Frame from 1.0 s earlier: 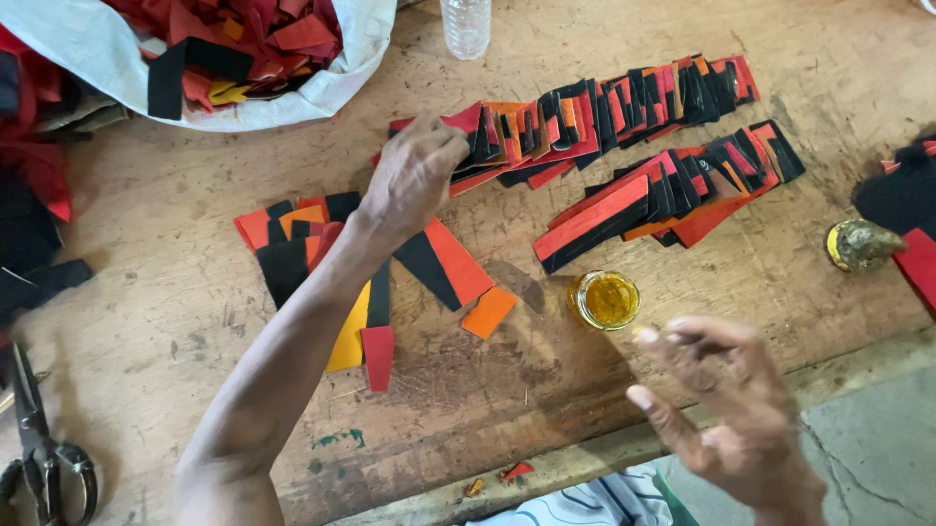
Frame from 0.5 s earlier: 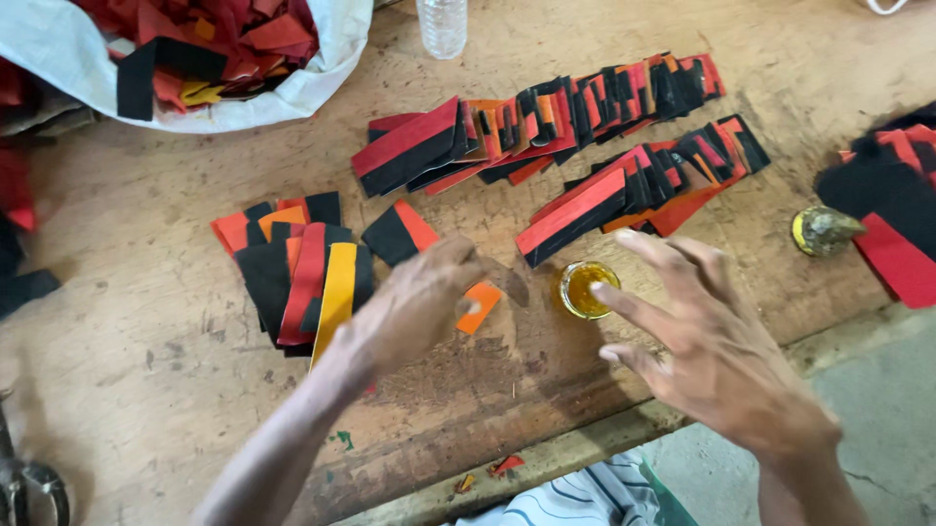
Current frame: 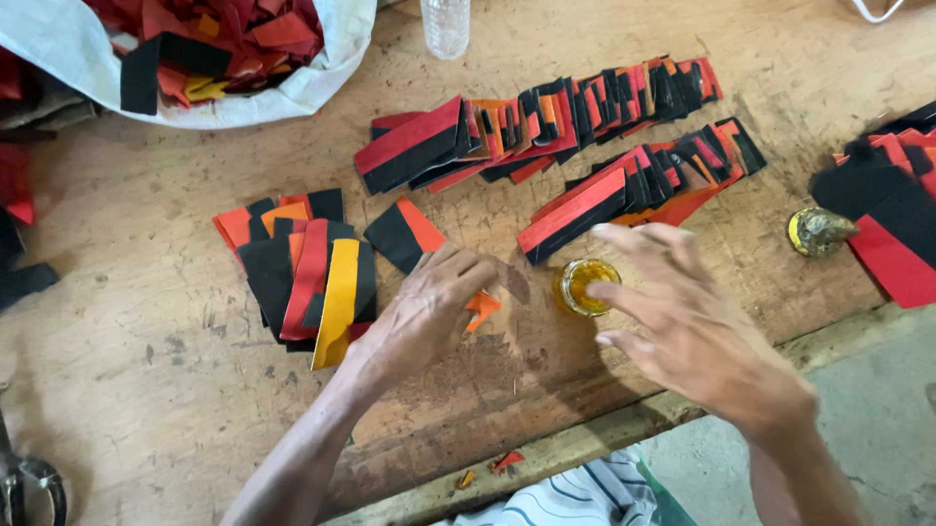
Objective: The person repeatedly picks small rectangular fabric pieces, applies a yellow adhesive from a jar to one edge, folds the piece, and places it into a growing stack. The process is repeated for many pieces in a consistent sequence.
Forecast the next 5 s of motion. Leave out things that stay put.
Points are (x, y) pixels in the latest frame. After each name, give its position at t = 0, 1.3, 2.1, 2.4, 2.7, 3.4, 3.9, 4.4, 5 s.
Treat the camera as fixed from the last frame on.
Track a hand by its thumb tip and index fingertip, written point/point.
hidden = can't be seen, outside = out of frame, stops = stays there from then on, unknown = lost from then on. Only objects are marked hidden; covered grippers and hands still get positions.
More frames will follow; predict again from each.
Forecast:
small orange fabric piece: (480, 310) (498, 328) (493, 329) (507, 346) (433, 144) (436, 130) stops
coral and black fabric piece: (408, 235) (408, 235) (408, 235) (408, 235) (408, 235) (442, 254) (457, 244) (494, 328) (488, 316)
left hand: (464, 311)/(488, 282) (488, 329)/(490, 302) (487, 329)/(490, 300) (500, 341)/(501, 309) (418, 162)/(427, 159) (432, 271)/(454, 230) (457, 252)/(467, 229) (504, 309)/(516, 308) (496, 294)/(509, 294)
right hand: (607, 347)/(593, 290) (518, 390)/(520, 314) (513, 406)/(513, 332) (543, 357)/(584, 267) (597, 351)/(653, 251) (597, 342)/(592, 284) (614, 349)/(613, 294) (543, 425)/(556, 317) (494, 383)/(515, 305)

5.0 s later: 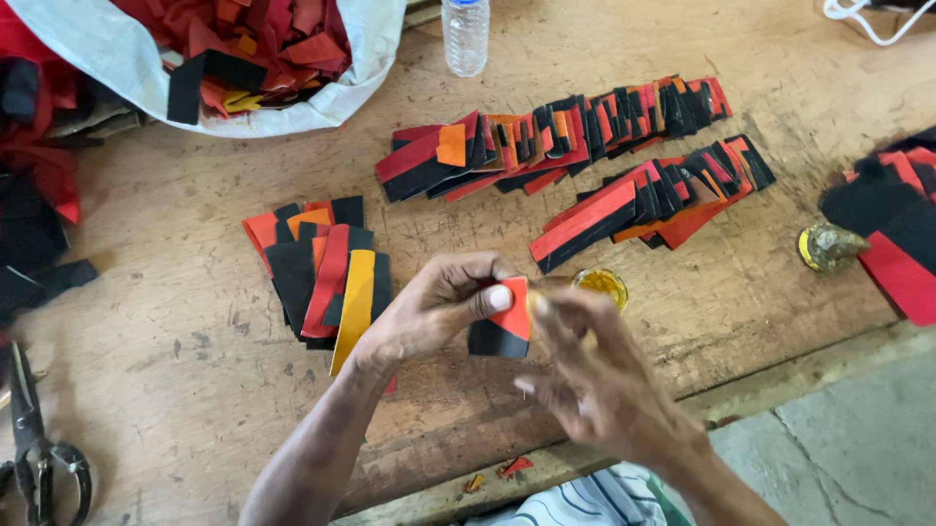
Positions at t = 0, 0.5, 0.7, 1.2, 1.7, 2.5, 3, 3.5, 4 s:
coral and black fabric piece: (502, 319) (497, 307) (508, 328) (445, 148) (442, 148) (414, 159) stops
fanned pile of multicolored fabric strips: (322, 273) (322, 273) (322, 273) (322, 273) (322, 273) (331, 291) (366, 319) (382, 340) (369, 313)
glass jar of yellow adhesive: (600, 289) (600, 289) (600, 289) (600, 289) (600, 289) (600, 289) (600, 289) (600, 289) (620, 303)
left hand: (509, 298)/(522, 299) (505, 285)/(515, 290) (519, 308)/(529, 308) (424, 153)/(444, 142) (423, 176)/(453, 153) (355, 248)/(352, 206) (370, 279)/(346, 241) (380, 305)/(361, 263) (437, 344)/(447, 320)
right hand: (505, 385)/(529, 308) (516, 412)/(526, 346) (533, 380)/(553, 294) (614, 335)/(670, 247) (581, 353)/(666, 222) (381, 388)/(386, 279) (428, 385)/(420, 279) (573, 389)/(657, 265) (589, 322)/(658, 225)

